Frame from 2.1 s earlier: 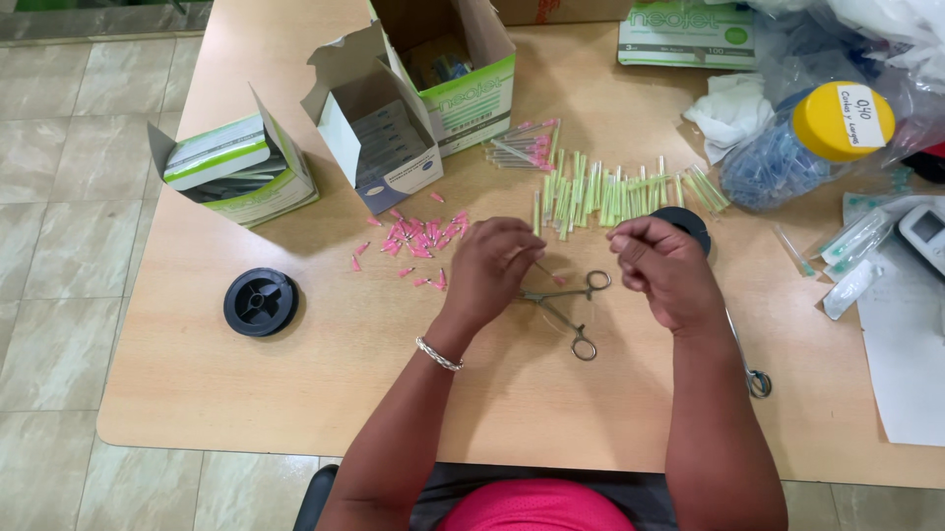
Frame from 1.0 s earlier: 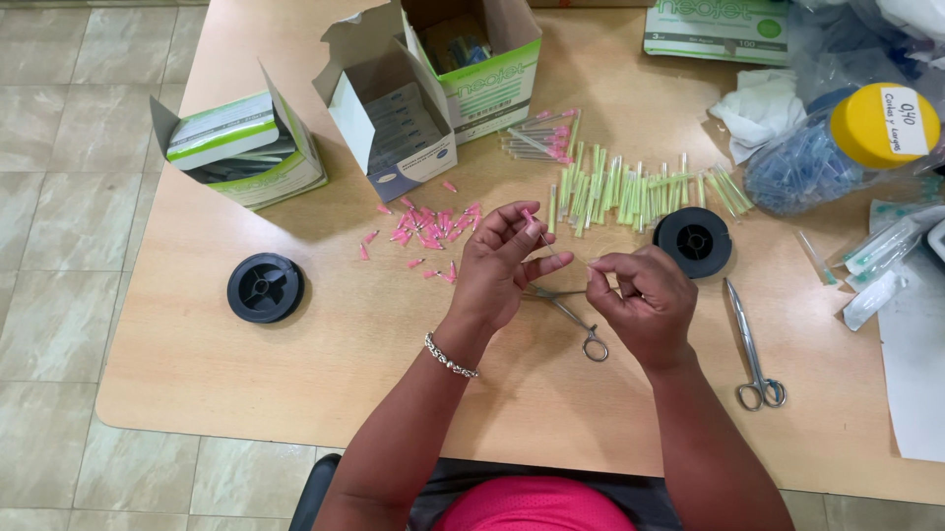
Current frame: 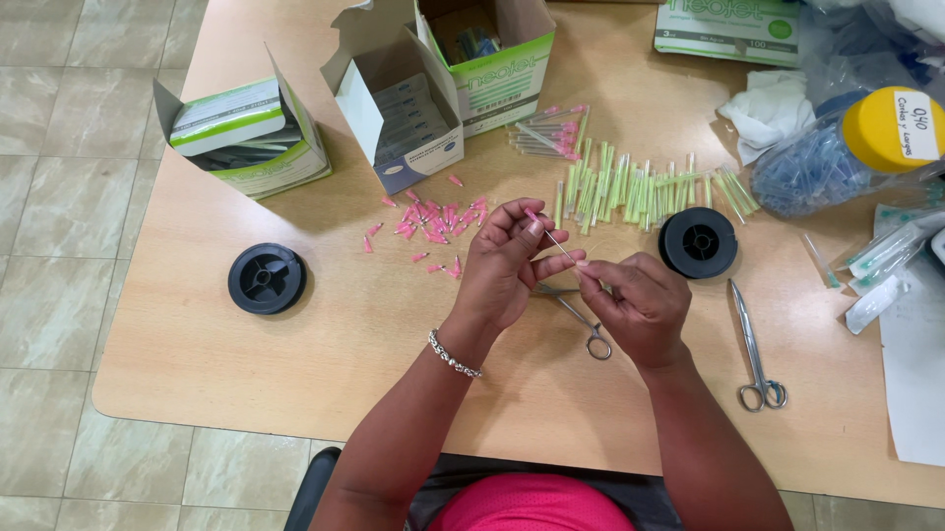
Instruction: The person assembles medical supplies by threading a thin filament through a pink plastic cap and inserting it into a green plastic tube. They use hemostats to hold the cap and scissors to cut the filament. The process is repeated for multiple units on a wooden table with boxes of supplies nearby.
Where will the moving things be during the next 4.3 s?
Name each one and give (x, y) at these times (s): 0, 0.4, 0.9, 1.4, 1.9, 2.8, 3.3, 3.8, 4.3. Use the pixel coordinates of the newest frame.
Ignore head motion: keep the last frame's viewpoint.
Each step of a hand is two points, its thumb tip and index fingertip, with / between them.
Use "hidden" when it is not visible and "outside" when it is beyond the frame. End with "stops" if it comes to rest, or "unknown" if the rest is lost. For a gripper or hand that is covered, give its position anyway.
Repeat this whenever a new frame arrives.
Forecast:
thin steel needle: (555, 240) (542, 229) (544, 229) (527, 217) (550, 235) (579, 294) stops
pink plastic needle hub: (532, 215) (522, 213) (520, 211) (505, 203) (536, 218) (587, 268) stops
thin pale yellow filament: (574, 264) (568, 254) (565, 274) hidden hidden (621, 249) (575, 332) (635, 238) (572, 336)
left hand: (537, 223)/(538, 204) (529, 221)/(528, 204) (529, 219)/(526, 201) (508, 208)/(496, 182) (539, 225)/(529, 201) (583, 286)/(588, 265) stops
right hand: (580, 265)/(585, 265) (569, 274)/(589, 236) (576, 263)/(585, 258) (578, 267)/(594, 255) (569, 277)/(592, 252) (826, 208)/(820, 212) (596, 257)/(598, 226) (690, 208)/(714, 208) (594, 264)/(624, 219)

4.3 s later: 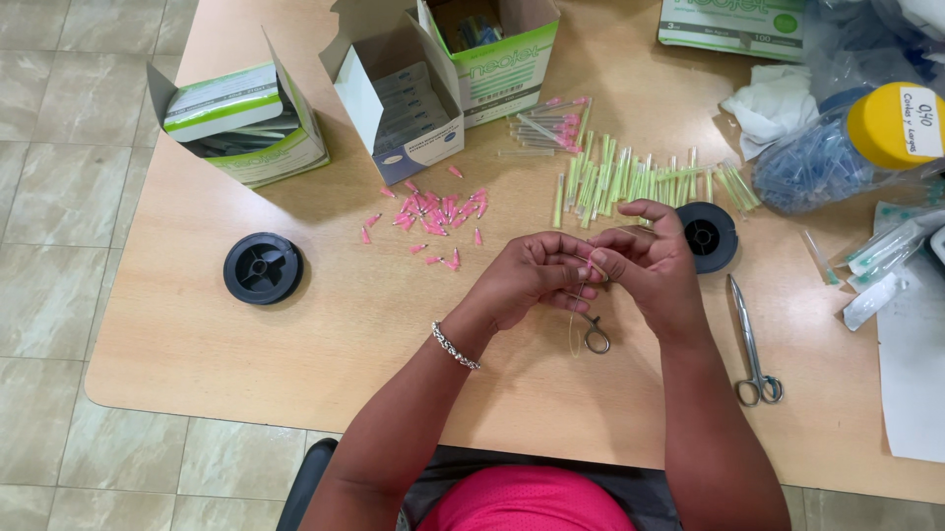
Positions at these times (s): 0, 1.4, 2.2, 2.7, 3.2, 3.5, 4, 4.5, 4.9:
steel hemostat forceps: (589, 322) (589, 322) (589, 322) (553, 291) (549, 312) (544, 279) (549, 282) (540, 270) (533, 258)
thin steel needle: (579, 291) (582, 288) (529, 227) (518, 199) (521, 188) (520, 188) (523, 187) (524, 185) (553, 203)
pink plastic needle hub: (589, 265) (593, 263) (511, 195) (478, 186) (477, 188) (476, 187) (479, 187) (481, 189) (509, 203)
thin pale yellow filament: (573, 327) (621, 237) (534, 195) (477, 167) (479, 165) (477, 167) hidden hidden hidden
left hand: (591, 275)/(596, 256) (590, 279)/(594, 260) (514, 203)/(513, 188) (490, 189)/(479, 182) (489, 190)/(475, 187) (488, 190)/(474, 187) (492, 191)/(478, 186) (490, 192)/(478, 187) (520, 207)/(508, 201)
right hand: (596, 255)/(627, 211) (684, 204)/(710, 206) (594, 308)/(633, 220) (594, 316)/(595, 276) (587, 312)/(589, 299) (583, 295)/(587, 270) (595, 306)/(592, 280) (542, 327)/(548, 295) (534, 307)/(546, 290)

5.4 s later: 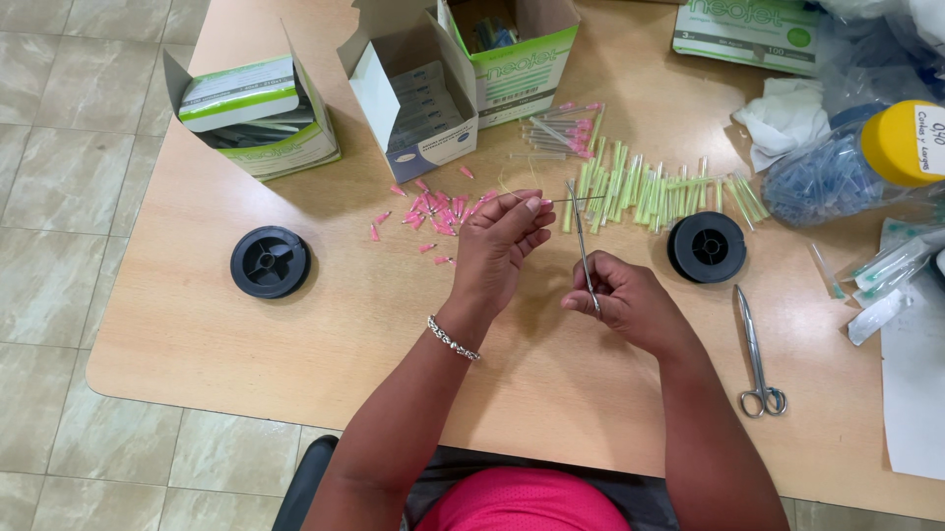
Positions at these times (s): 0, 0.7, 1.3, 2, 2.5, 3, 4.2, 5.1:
steel hemostat forceps: (583, 251) (578, 256) (575, 255) (577, 259) (579, 257) (572, 255) (569, 255) (576, 283)
thin steel needle: (582, 199) (597, 219) (596, 214) (597, 216) (599, 213) (590, 215) (583, 220) (587, 197)
pink plastic needle hub: (542, 202) (563, 220) (564, 219) (565, 220) (567, 219) (557, 219) (560, 222) (555, 210)
thin pale yellow filament: (517, 171) (518, 195) (516, 197) (516, 198) (518, 198) (516, 199) (523, 188) (525, 212)
left hand: (537, 203)/(536, 193) (561, 221)/(559, 217) (559, 219)/(556, 215) (562, 221)/(563, 221) (565, 219)/(566, 218) (551, 218)/(561, 220) (558, 218)/(566, 222) (544, 206)/(553, 210)
right hand: (563, 299)/(579, 292) (553, 322)/(569, 312) (553, 311)/(569, 312) (553, 312)/(574, 311) (551, 303)/(569, 311) (545, 301)/(564, 313) (551, 311)/(566, 327) (600, 334)/(603, 316)

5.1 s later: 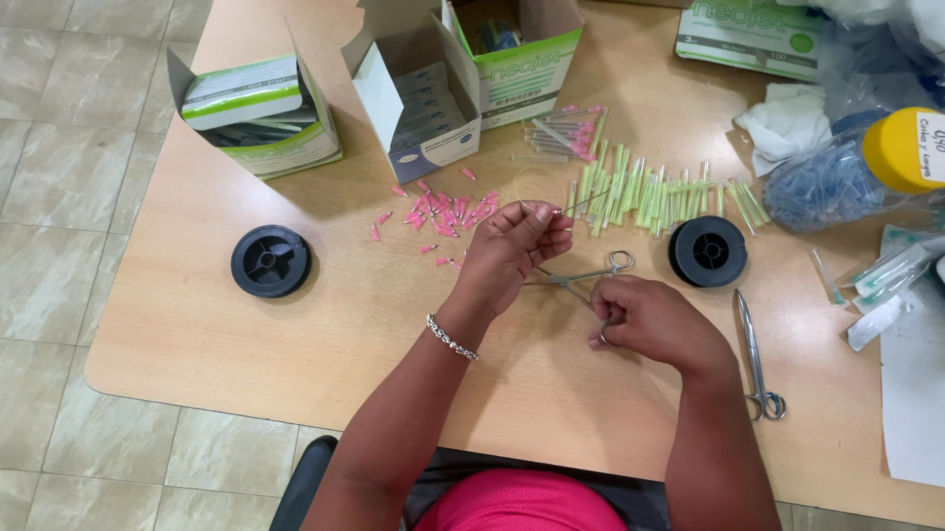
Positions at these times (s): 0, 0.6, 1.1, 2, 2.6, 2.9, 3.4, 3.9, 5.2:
steel hemostat forceps: (579, 286) (596, 305) stops
thin steel needle: (589, 199) (632, 257) hidden hidden hidden (583, 302) (595, 297) (606, 293) (609, 295)
pink plastic needle hub: (557, 212) (596, 256) (545, 208) (585, 251) (612, 282) (641, 273) (613, 251) hidden hidden
thin pale yellow filament: (527, 214) (528, 229) (516, 171) (587, 226) (636, 265) (623, 266) (612, 266) (632, 264) hidden
left hand: (546, 208)/(555, 212) (590, 251)/(596, 258) (540, 204)/(546, 211) (599, 302)/(600, 296) (605, 290)/(605, 291) (605, 277)/(602, 260) (610, 285)/(609, 279) (598, 287)/(599, 282) (537, 224)/(545, 228)
right hand: (600, 337)/(604, 319) (599, 262)/(608, 253) (643, 241)/(648, 246) (595, 285)/(596, 263) (670, 236)/(668, 241) (664, 237)/(664, 241) (632, 245)/(631, 249) (703, 225)/(701, 236) (767, 224)/(757, 228)

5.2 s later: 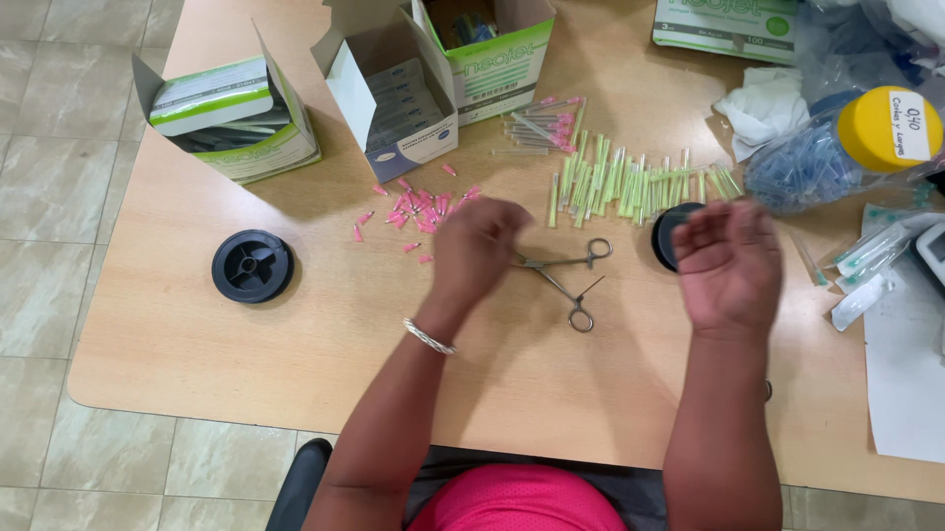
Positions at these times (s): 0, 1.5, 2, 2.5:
thin pale yellow filament: hidden (593, 259) (614, 251) (633, 244)
left hand: (517, 219)/(526, 222) (588, 266)/(573, 232) (596, 271)/(588, 259) (582, 274)/(578, 269)
right hand: (742, 208)/(733, 213) (600, 262)/(601, 257) (581, 284)/(595, 258) (682, 225)/(696, 212)

